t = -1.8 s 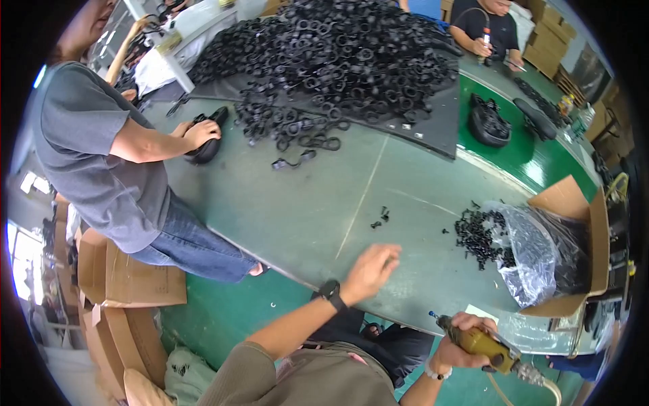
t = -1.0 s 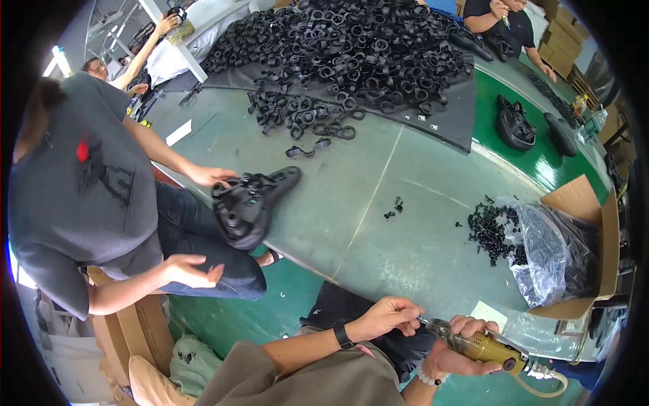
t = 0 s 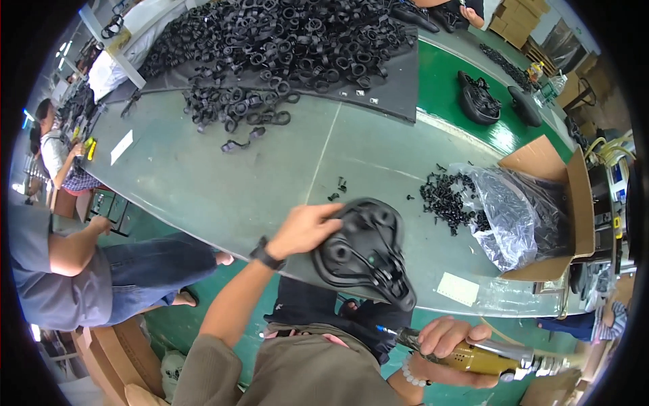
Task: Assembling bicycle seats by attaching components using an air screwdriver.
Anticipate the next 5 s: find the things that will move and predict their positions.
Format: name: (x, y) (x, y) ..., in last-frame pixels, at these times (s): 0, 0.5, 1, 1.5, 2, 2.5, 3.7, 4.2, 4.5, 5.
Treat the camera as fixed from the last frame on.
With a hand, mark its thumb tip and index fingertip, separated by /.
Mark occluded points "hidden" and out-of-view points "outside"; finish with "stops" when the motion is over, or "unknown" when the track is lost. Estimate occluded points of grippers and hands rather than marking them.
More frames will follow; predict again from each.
gold air screwdriver: (471, 356) (434, 326) (387, 307) (440, 342) (465, 343) (484, 319) (473, 327) (452, 324) (420, 326) (395, 324)
black bicycle saddle: (365, 252) (384, 251) (379, 248) (380, 260) (380, 260) (389, 270) (454, 100) hidden hidden hidden
left hand: (340, 224)/(340, 207) (361, 276)/(362, 240) (367, 271)/(364, 244) (327, 219)/(320, 220) (371, 299)/(380, 292) (392, 253)/(408, 219) (405, 198)/(404, 185) (364, 270)/(369, 268) (343, 288)/(353, 290) (328, 295)/(339, 294)
right hand: (493, 386)/(479, 329) (432, 377)/(440, 285) (364, 337)/(375, 267) (450, 391)/(453, 306) (482, 386)/(480, 316) (479, 367)/(503, 285) (483, 357)/(472, 294) (476, 347)/(456, 289) (444, 351)/(423, 290) (427, 345)/(400, 288)

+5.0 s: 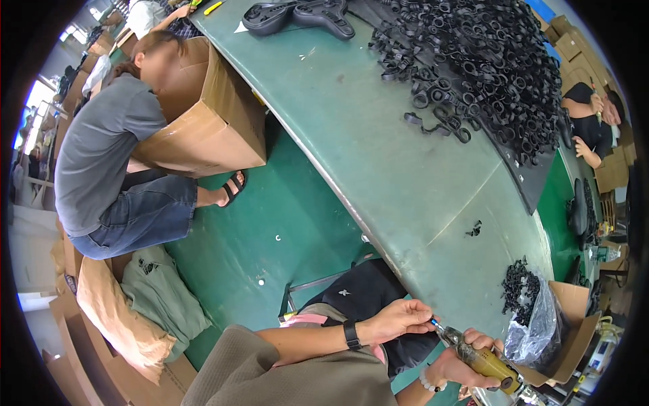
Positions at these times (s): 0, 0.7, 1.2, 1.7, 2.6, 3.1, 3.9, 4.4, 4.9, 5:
gold air screwdriver: (483, 361) (484, 363) (482, 363) (481, 359) (472, 353) stops
pile of small black screws: (518, 288) (518, 288) (518, 288) (518, 288) (512, 257) (501, 233) stops
left hand: (428, 312)/(433, 315) (426, 313)/(429, 320) (422, 324)/(423, 325) (475, 249)/(484, 225) (508, 276)/(513, 268) (519, 263)/(531, 254) (497, 289)/(500, 285) (500, 312)/(505, 305) (488, 253)/(489, 250) (491, 255)/(492, 253)
right hand: (500, 383)/(498, 338) (497, 385)/(498, 338) (492, 385)/(492, 345) (488, 369)/(481, 349) (479, 361)/(471, 344) (479, 360)/(472, 343) (479, 360)/(471, 342) (482, 359)/(473, 342) stops

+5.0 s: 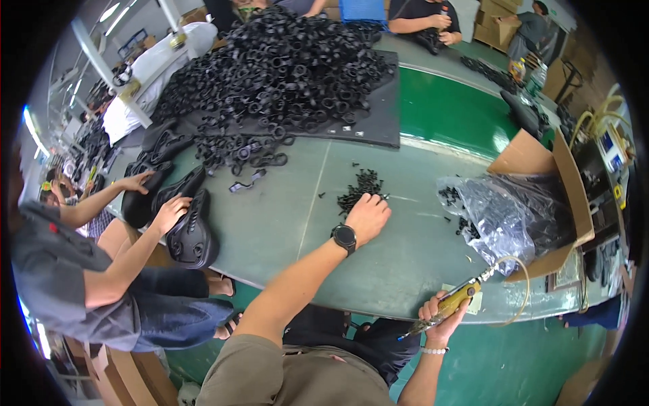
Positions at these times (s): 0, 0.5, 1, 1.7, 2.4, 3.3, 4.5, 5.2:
left hand: (382, 216)/(382, 214) (349, 230)/(345, 216) (380, 328)/(382, 327) (356, 287)/(346, 290) stops

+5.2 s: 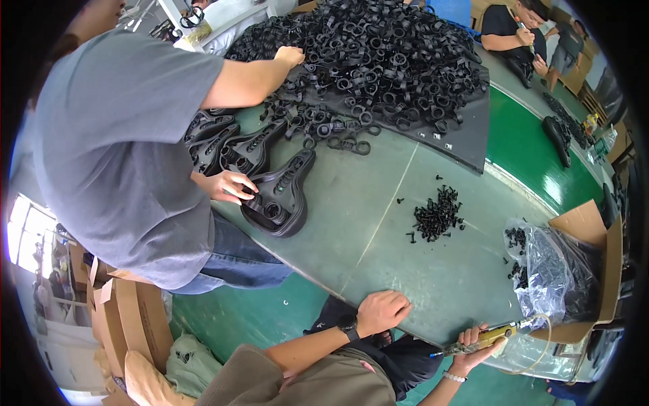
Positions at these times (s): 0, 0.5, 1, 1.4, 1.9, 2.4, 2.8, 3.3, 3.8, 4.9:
gold air screwdriver: (487, 338) (488, 338) (487, 337) (486, 338) (484, 338) (488, 338) (488, 337) (488, 338) (487, 336) outside
black bicycle saddle: (281, 198) (281, 198) (281, 198) (281, 198) (281, 198) (281, 198) (281, 198) (281, 198) (340, 215) (468, 313)
left hand: (410, 305)/(401, 307) (410, 305)/(400, 308) (410, 305)/(401, 307) (411, 305)/(401, 307) (410, 306)/(400, 308) (411, 305)/(401, 306) (410, 304)/(401, 305) (411, 306)/(402, 307) (307, 233)/(292, 225) (433, 313)/(436, 277)
right hand: (505, 338)/(484, 327) (505, 338)/(484, 327) (504, 338)/(484, 327) (504, 337)/(484, 327) (505, 339)/(484, 328) (506, 337)/(487, 327) (505, 336)/(486, 326) (505, 337)/(486, 326) (504, 337)/(484, 326) outside/(511, 393)

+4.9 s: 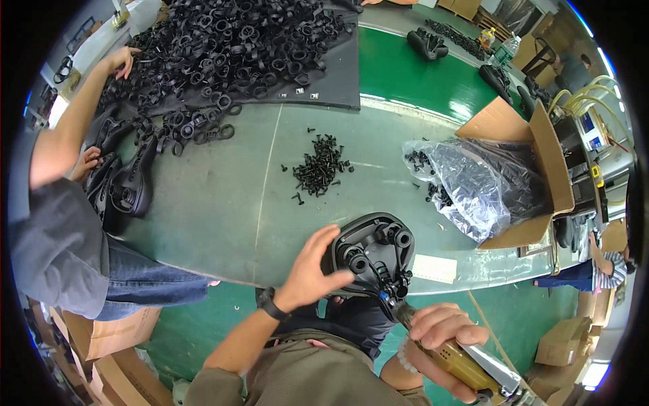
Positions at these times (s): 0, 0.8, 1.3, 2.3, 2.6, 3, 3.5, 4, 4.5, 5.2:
gold air screwdriver: (456, 357) (394, 283) (440, 321) (466, 291) (447, 262) (476, 273) (486, 324) (470, 311) (442, 306) (456, 327)
black bicycle saddle: (371, 259) (353, 241) (360, 249) (386, 255) (375, 261) (378, 266) (462, 66) stops
black bicycle saddle: (132, 183) (132, 183) (132, 183) (132, 183) (132, 183) (132, 183) (132, 183) (132, 183) (132, 183) (268, 239)
left hand: (349, 268)/(337, 230) (359, 269)/(349, 243) (305, 213)/(299, 210) (382, 243)/(394, 219) (383, 253)/(398, 234) (387, 250)/(397, 232) (361, 166)/(355, 155) (365, 264)/(373, 269) (335, 272)/(345, 278) (227, 242)/(227, 227)
right hand: (464, 405)/(467, 334) (387, 325)/(369, 250) (456, 367)/(431, 289) (464, 341)/(463, 252) (446, 293)/(431, 228) (476, 303)/(457, 240) (508, 359)/(487, 297) (487, 353)/(480, 281) (477, 338)/(452, 273) (492, 351)/(457, 299)

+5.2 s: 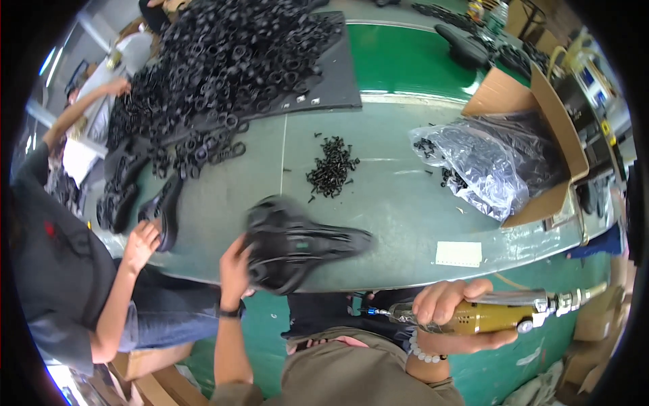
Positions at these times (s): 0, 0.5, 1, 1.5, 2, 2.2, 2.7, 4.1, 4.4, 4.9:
gold air screwdriver: (477, 314) (447, 315) (403, 292) (438, 318) (462, 302) (471, 294) (474, 258) (488, 297) (462, 292) (451, 283)
black bicycle saddle: (294, 245) (382, 247) (385, 240) (384, 249) (384, 249) (384, 249) (387, 259) (425, 53) stops
left hand: (254, 251)/(253, 237) (357, 250)/(348, 219) (374, 265)/(365, 238) (319, 203)/(310, 195) (370, 287)/(375, 271) (370, 287)/(380, 276) (398, 238)/(408, 212) (379, 231)/(392, 233) (368, 259)/(381, 257) (366, 277)/(378, 274)
right hand: (516, 337)/(475, 284) (456, 370)/(446, 276) (397, 330)/(390, 252) (457, 366)/(440, 279) (494, 344)/(466, 269) (507, 330)/(475, 262) (478, 302)/(471, 219) (507, 339)/(496, 259) (493, 328)/(466, 256) (495, 296)/(447, 246)

